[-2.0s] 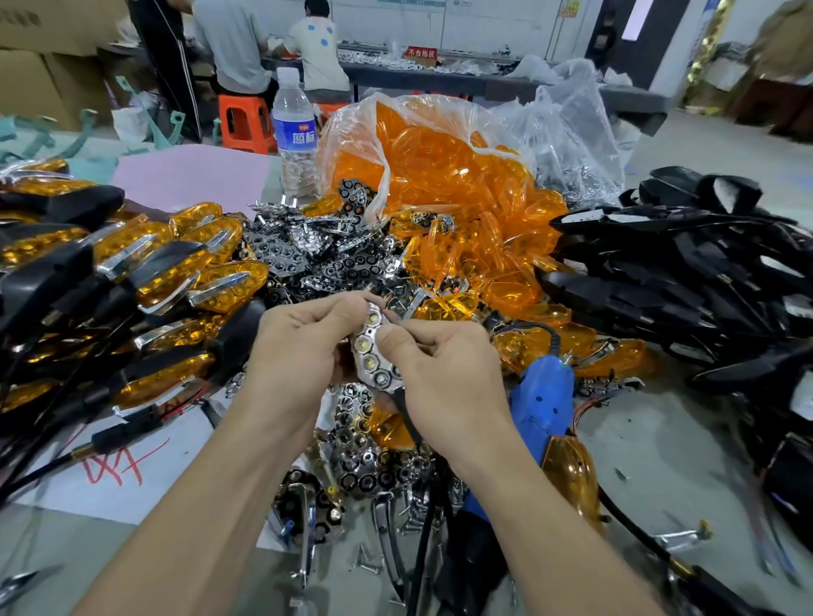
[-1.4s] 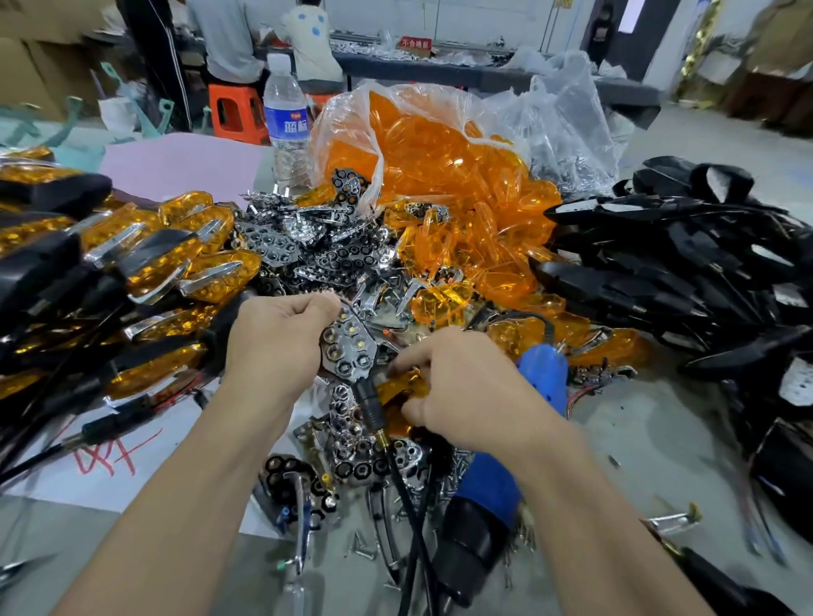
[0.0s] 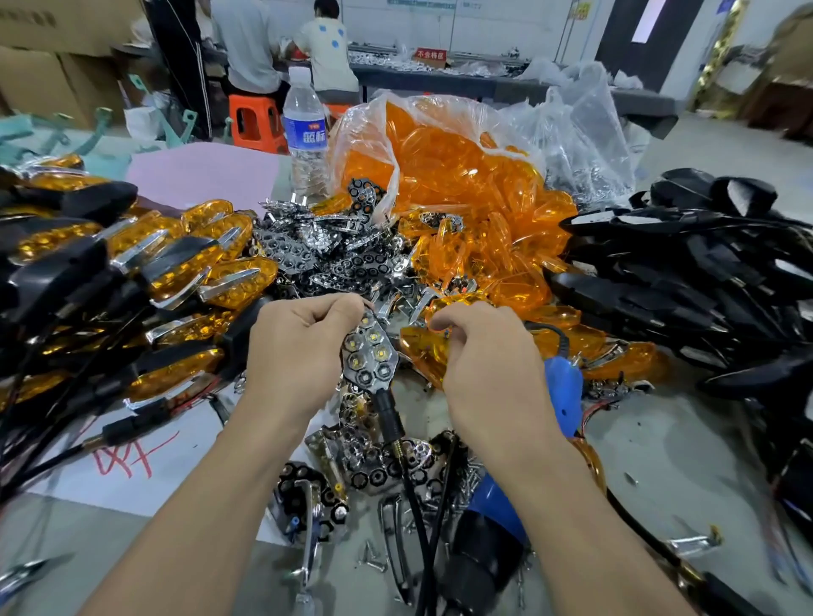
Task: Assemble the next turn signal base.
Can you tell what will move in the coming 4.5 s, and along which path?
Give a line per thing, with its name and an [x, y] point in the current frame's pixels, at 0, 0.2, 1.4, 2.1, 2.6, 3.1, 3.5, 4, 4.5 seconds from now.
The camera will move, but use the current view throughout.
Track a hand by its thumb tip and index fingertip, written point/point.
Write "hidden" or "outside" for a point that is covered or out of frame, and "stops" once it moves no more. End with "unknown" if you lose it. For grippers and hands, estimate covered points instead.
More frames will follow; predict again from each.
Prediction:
black turn signal base with LED reflector and cable: [368, 356] [366, 353] [355, 353] [361, 353] [366, 357] [371, 362] [369, 358] [382, 360] [386, 371]
amber lens with chrome trim: [426, 348] [411, 371] [435, 321] [408, 297] [368, 340] [382, 328] [388, 327] [399, 322] [371, 333]
left hand: [359, 291]/[378, 308] [355, 286]/[378, 301] [341, 289]/[358, 313] [348, 290]/[367, 292] [351, 303]/[376, 307] [353, 311]/[374, 291] [361, 312]/[377, 279] [386, 326]/[391, 275] [372, 305]/[379, 284]
right hand: [468, 341]/[428, 322] [447, 348]/[421, 353] [458, 312]/[462, 318] [384, 328]/[407, 288] [337, 366]/[357, 324] [357, 363]/[374, 335] [368, 357]/[381, 313] [380, 351]/[386, 340] [378, 326]/[377, 312]

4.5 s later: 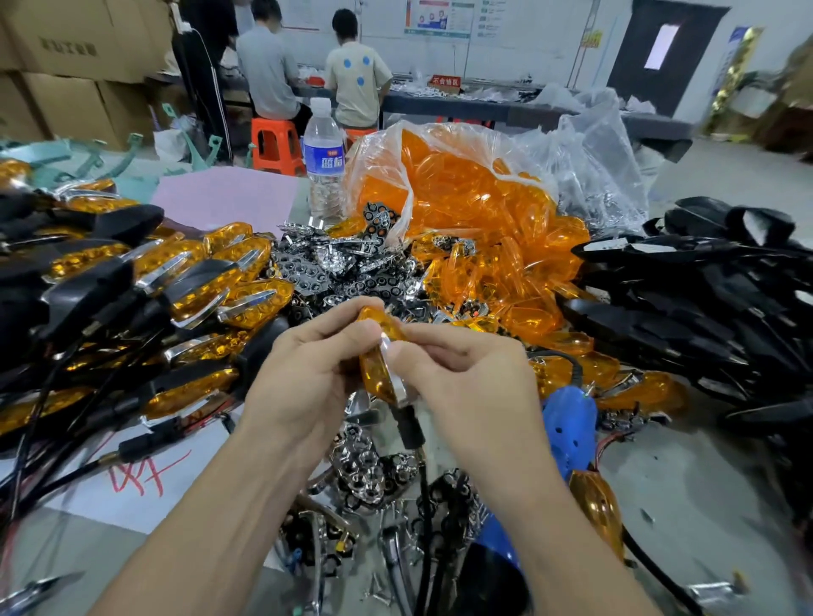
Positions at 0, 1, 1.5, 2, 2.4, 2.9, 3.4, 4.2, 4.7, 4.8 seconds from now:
black turn signal base with LED reflector and cable: [396, 396] [424, 357] [433, 357] [433, 356] [432, 362] [485, 339] [437, 352] [444, 367] stops
amber lens with chrome trim: [382, 358] [402, 366] [410, 362] [418, 370] [418, 379] [511, 320] [466, 332] [482, 347] stops
left hand: [384, 330]/[391, 310] [371, 316]/[402, 312] [386, 315]/[404, 321] [392, 342]/[403, 328] [398, 355]/[409, 341] [462, 388]/[434, 314] [482, 380]/[454, 288] [492, 389]/[481, 295] [491, 372]/[497, 302] [495, 373]/[499, 303]
right hand: [389, 352]/[388, 337] [400, 355]/[399, 378] [380, 392]/[407, 398] [394, 405]/[416, 401] [390, 406]/[404, 395] [511, 296]/[474, 311] [478, 320]/[430, 314] [494, 315]/[458, 323] [487, 331]/[457, 319] [486, 337]/[456, 322]

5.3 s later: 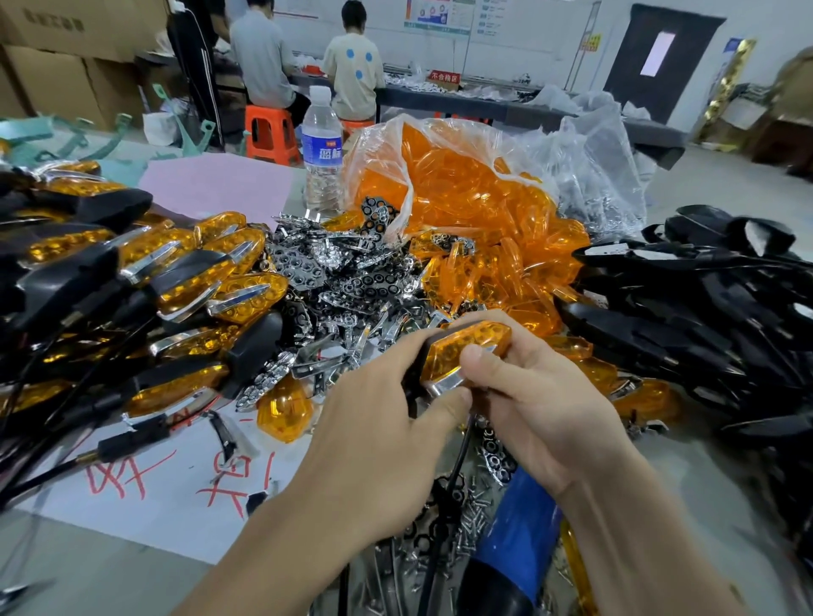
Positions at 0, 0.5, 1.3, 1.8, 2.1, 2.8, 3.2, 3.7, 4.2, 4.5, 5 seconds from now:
black turn signal base with LED reflector and cable: [418, 371] [446, 382] [395, 331] [376, 336] [355, 325] [358, 344] [410, 373] [416, 376] [416, 387] [386, 364] [353, 347]
amber lens with chrome trim: [462, 354] [475, 346] [373, 328] [357, 327] [334, 322] hidden hidden hidden hidden hidden hidden
left hand: [471, 388]/[473, 337] [462, 412]/[474, 304] [422, 351]/[413, 345] [402, 387]/[383, 390] [393, 368]/[367, 357] [364, 295]/[405, 334] [389, 315]/[429, 352] [400, 325]/[433, 361] [412, 328]/[448, 378] [376, 328]/[414, 360] [332, 301]/[355, 341]
right hand: [462, 352]/[443, 330] [448, 346]/[458, 351] [422, 479]/[412, 462] [486, 419]/[452, 416] [456, 502]/[468, 483] [453, 432]/[464, 445] [430, 364]/[437, 377] [437, 363]/[442, 376] [414, 357]/[474, 402] [468, 357]/[533, 411] [482, 467]/[547, 488]

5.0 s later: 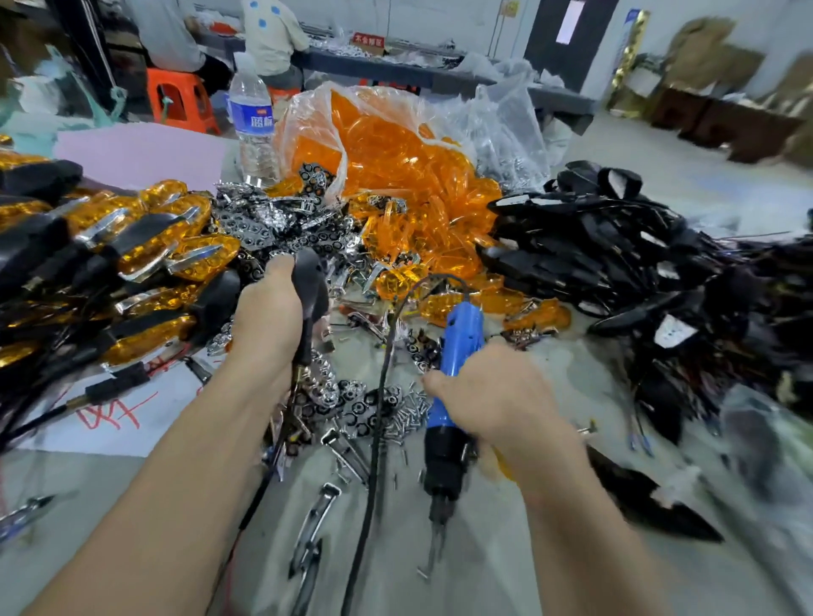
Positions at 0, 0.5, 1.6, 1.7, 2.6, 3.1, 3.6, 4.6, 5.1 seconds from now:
black turn signal base with LED reflector and cable: [309, 287] [313, 291] [315, 293] [309, 292] [317, 299] [321, 295] [315, 294] [316, 309] [311, 311]
blue electric screwdriver: [453, 387] [464, 276] [498, 190] [496, 201] [505, 213] [497, 219] [503, 216] [503, 224] [483, 236]
left hand: [287, 248]/[309, 284] [291, 250]/[315, 288] [297, 250]/[314, 294] [295, 253]/[312, 299] [291, 261]/[301, 308] [294, 260]/[298, 309] [285, 259]/[295, 304] [290, 271]/[301, 315] [293, 272]/[293, 315]
right hand: [422, 372]/[472, 382] [465, 260]/[442, 272] [470, 219]/[476, 181] [466, 229]/[477, 195] [471, 246]/[484, 205] [456, 258]/[475, 210] [465, 252]/[487, 207] [445, 289]/[458, 238] unknown

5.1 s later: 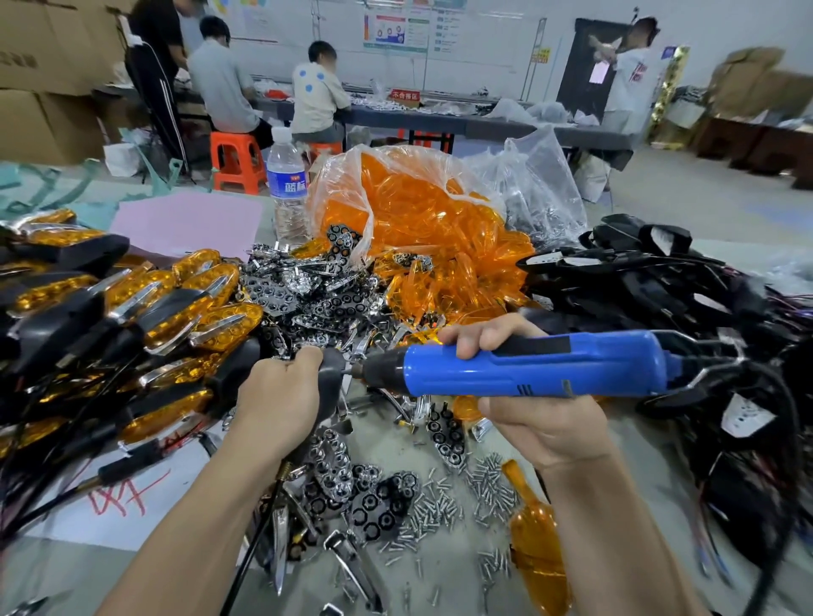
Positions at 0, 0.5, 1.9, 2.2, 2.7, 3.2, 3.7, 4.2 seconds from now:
black turn signal base with LED reflector and cable: [327, 384] [290, 359] hidden hidden hidden hidden hidden hidden
blue electric screwdriver: [495, 345] [475, 353] [500, 421] [501, 414] stops
amber lens: hidden hidden hidden hidden hidden hidden [399, 369] [352, 361]
left hand: [310, 344]/[308, 387] [282, 324]/[315, 349] [236, 353]/[234, 305] [334, 364]/[323, 313] [351, 372]/[351, 361] [371, 401]/[382, 366] [407, 386]/[411, 359] [355, 377]/[356, 359]

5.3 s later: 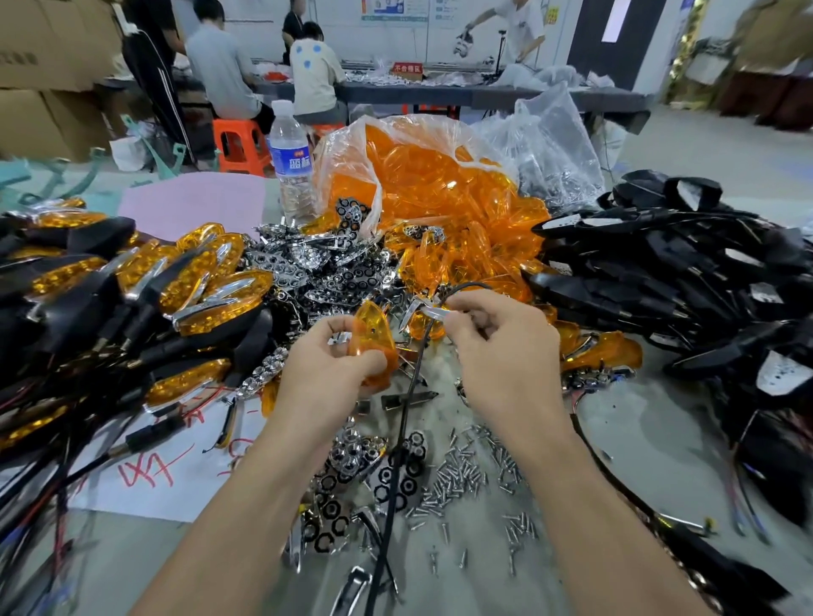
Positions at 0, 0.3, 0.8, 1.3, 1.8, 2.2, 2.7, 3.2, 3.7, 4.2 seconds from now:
amber lens: [373, 343] [399, 374] [398, 374] [374, 356] [367, 357] [365, 354] [369, 342] [368, 322] stops
chrome trim strip: [436, 314] [397, 330] [403, 329] [393, 347] [385, 352] [382, 347] [385, 340] [384, 347] [374, 329] [375, 325]
left hand: [384, 363]/[372, 329] [406, 361]/[413, 347] [404, 363]/[405, 340] [380, 347]/[389, 325] [371, 346]/[376, 328] [368, 348]/[374, 322] [365, 336]/[378, 316] [378, 339]/[376, 309] [373, 335]/[365, 317] [372, 328]/[364, 312]
right hand: [453, 311]/[442, 311] [418, 328]/[407, 336] [414, 328]/[402, 324] [395, 355]/[375, 310] [390, 361]/[367, 314] [389, 359]/[368, 314] [394, 355]/[374, 314] [365, 360]/[366, 304] [373, 350]/[380, 318] [385, 347]/[376, 358]

